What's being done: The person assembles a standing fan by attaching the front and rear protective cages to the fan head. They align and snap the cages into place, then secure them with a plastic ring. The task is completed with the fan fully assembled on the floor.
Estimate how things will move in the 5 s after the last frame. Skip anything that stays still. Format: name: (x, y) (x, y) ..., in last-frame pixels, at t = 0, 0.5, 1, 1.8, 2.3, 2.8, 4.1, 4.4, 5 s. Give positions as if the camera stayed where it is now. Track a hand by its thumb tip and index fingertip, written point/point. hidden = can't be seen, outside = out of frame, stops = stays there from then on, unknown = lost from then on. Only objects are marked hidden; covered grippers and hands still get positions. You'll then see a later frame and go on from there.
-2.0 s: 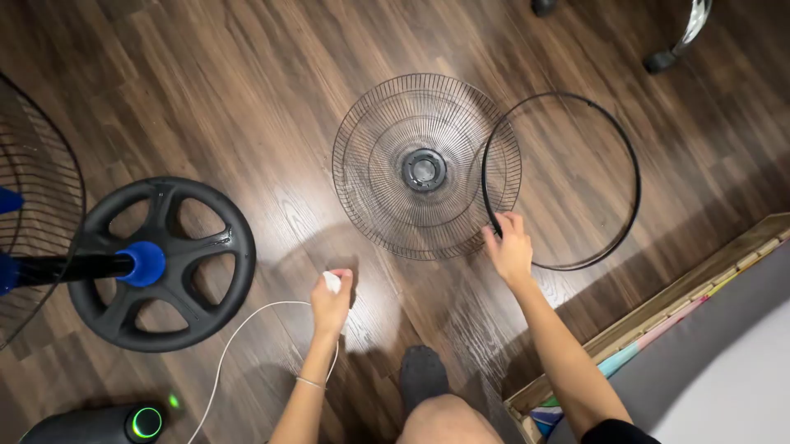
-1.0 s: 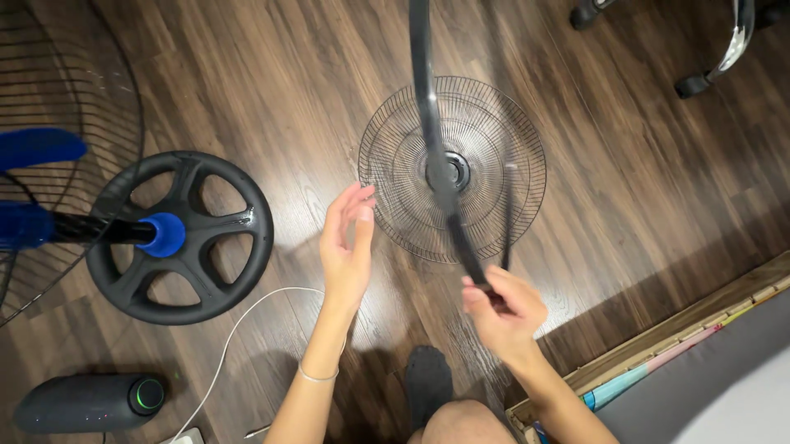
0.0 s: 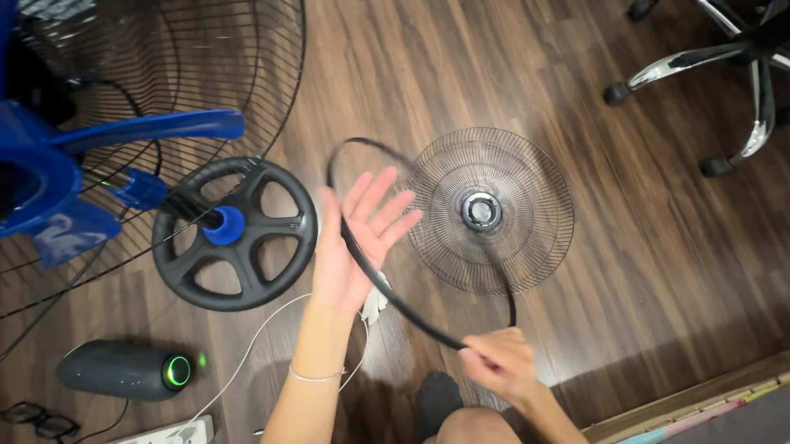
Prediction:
black plastic ring: (422, 244) (465, 222) (474, 168) (463, 177) (574, 293) (755, 338) (429, 288) (90, 287) outside
front wire fan cage with logo hub: (486, 211) (486, 211) (486, 211) (486, 211) (486, 211) (495, 217) (420, 318) stops
left hand: (323, 190)/(371, 171) (357, 225)/(380, 228) (323, 213)/(343, 209) (374, 253)/(390, 251) (403, 244)/(395, 241) (429, 246)/(405, 220) (396, 264)/(395, 255) (254, 320)/(250, 325) outside
right hand: (466, 347)/(468, 343) (557, 256)/(588, 242) (599, 271)/(567, 256) (598, 296)/(576, 287) (732, 334)/(708, 325) (777, 392)/(785, 374) outside unknown

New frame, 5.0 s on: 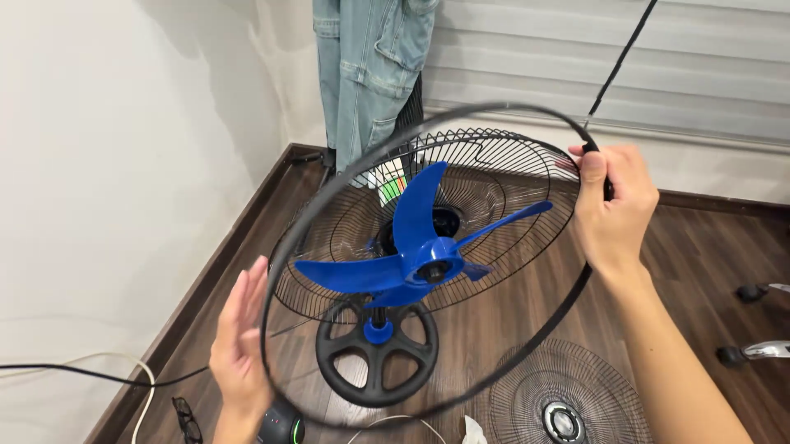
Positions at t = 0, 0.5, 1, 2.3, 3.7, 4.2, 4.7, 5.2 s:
black plastic ring: (432, 265) (426, 240) (412, 252) (413, 253) (381, 221) (369, 215) (427, 213) (411, 219)
left hand: (253, 326)/(240, 273) (283, 297)/(258, 265) (247, 278)/(234, 258) (249, 281)/(239, 261) (246, 287)/(250, 257) (240, 305)/(238, 303) (324, 322)/(317, 302) (349, 312)/(338, 290)
right hand: (589, 150)/(577, 153) (573, 161)/(568, 158) (578, 171)/(580, 153) (587, 189)/(591, 178) (545, 261)/(535, 246) (526, 262)/(527, 242) (462, 303)/(461, 283) (427, 303)/(420, 288)

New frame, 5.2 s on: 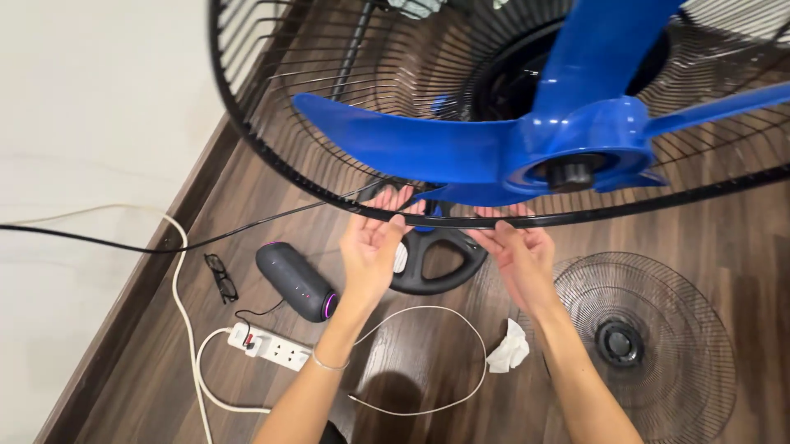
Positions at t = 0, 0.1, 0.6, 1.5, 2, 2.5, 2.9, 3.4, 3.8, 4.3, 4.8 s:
black plastic ring: (506, 105) (511, 107) (506, 102) (484, 103) (467, 109) (482, 119) (470, 119) (454, 114) (459, 109) (484, 120) (476, 132)
left hand: (399, 220)/(388, 190) (399, 218)/(390, 191) (424, 224)/(414, 189) (443, 219)/(443, 197) (440, 225)/(443, 206) (430, 223)/(424, 204) (453, 221)/(441, 199) (451, 209)/(442, 198) (451, 215)/(444, 203) (515, 223)/(513, 202) (528, 216)/(529, 196)
right hand: (499, 224)/(493, 203) (502, 224)/(496, 203) (502, 222)/(499, 198) (506, 214)/(493, 215) (502, 221)/(490, 210) (528, 211)/(527, 191) (528, 212)/(533, 181) (501, 208)/(511, 188) (513, 211)/(517, 189) (580, 212)/(590, 183) (583, 206)/(587, 178)

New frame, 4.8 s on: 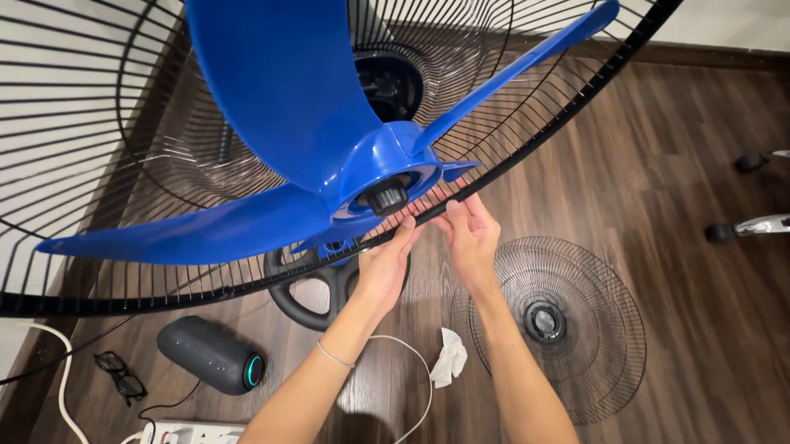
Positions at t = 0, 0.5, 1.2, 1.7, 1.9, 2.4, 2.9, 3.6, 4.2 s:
black plastic ring: (339, 154) (338, 156) (363, 150) (368, 156) (366, 162) (366, 163) (373, 152) (382, 150) (360, 136)
left hand: (408, 223)/(406, 204) (410, 219)/(409, 204) (414, 209)/(417, 200) (437, 201)/(442, 188) (431, 199)/(446, 198) (429, 204)/(437, 199) (434, 204)/(433, 194) (434, 209)/(429, 199) (423, 206)/(426, 207)
right hand: (454, 203)/(453, 176) (452, 206)/(450, 185) (454, 212)/(461, 182) (464, 211)/(472, 183) (466, 207)/(469, 185) (464, 208)/(473, 179) (461, 212)/(468, 186) (460, 210)/(465, 194) (446, 222)/(452, 201)

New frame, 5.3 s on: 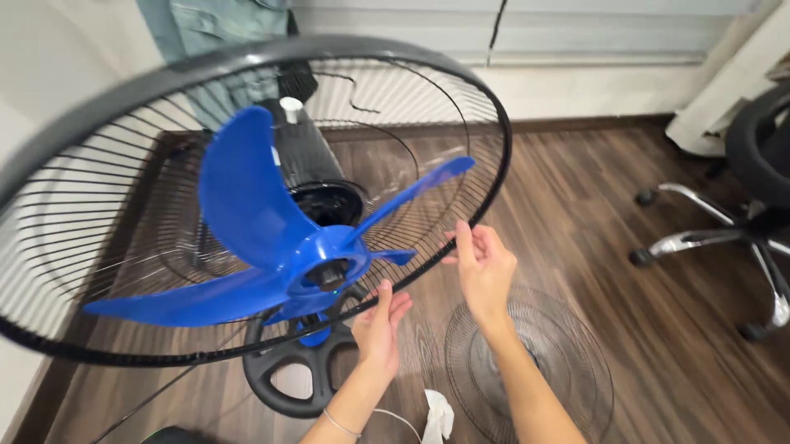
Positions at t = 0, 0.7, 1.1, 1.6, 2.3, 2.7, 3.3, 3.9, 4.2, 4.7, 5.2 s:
black plastic ring: (253, 201) (334, 201) (334, 201) (334, 201) (334, 201) (334, 201) (334, 201) (334, 201) (334, 201) (340, 192) (370, 172)
front wire fan cage with logo hub: (526, 364) (531, 344) (588, 300) (641, 235) (502, 215) (350, 249) (332, 199) (326, 195) (320, 189) (333, 190) (347, 181)
standing fan with blue blades: (309, 253) (309, 253) (309, 253) (309, 253) (309, 253) (309, 253) (309, 253) (309, 253) (309, 253) (333, 215) (336, 203)
left hand: (384, 286)/(388, 287) (409, 307)/(413, 302) (454, 305)/(453, 295) (469, 240)/(499, 251) (355, 359)/(262, 332) (138, 421)/(56, 374) (148, 325)/(74, 298) (147, 330)/(64, 303) (147, 325)/(59, 306) (152, 314)/(71, 292) (172, 298)/(64, 271)
right hand: (461, 229)/(458, 231) (515, 419)/(514, 409) (687, 311)/(673, 321) outside (657, 158)/(606, 146) (521, 182)/(507, 139) (509, 133)/(499, 100) (510, 127)/(492, 96) (509, 126)/(485, 100) (512, 131)/(496, 101) (538, 144)/(509, 110)

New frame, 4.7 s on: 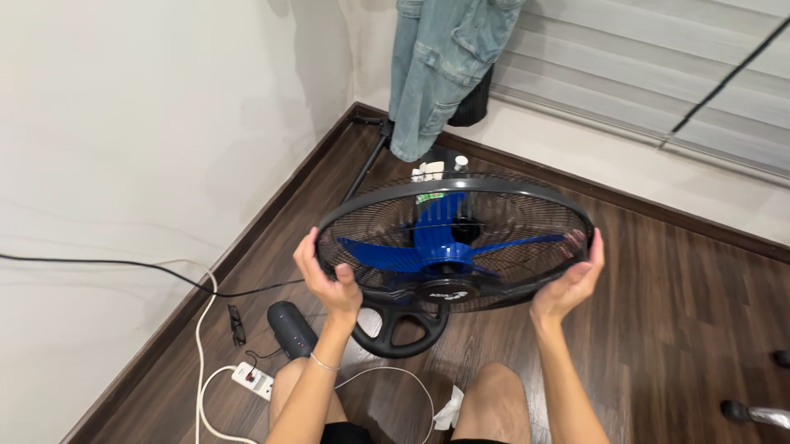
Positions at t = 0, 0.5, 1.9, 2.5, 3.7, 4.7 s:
black plastic ring: (454, 237) (480, 234) (432, 241) (431, 240) (441, 225) (468, 227)
front wire fan cage with logo hub: (453, 254) (467, 253) (446, 255) (452, 253) (449, 242) (452, 238)
left hand: (343, 267)/(308, 233) (357, 267)/(316, 227) (358, 264)/(328, 224) (368, 263)/(328, 229) (400, 262)/(338, 208) (397, 258)/(337, 205)
right hand: (588, 267)/(597, 233) (604, 284)/(605, 242) (577, 267)/(585, 245) (571, 269)/(587, 250) (590, 265)/(584, 249) (581, 269)/(575, 255)

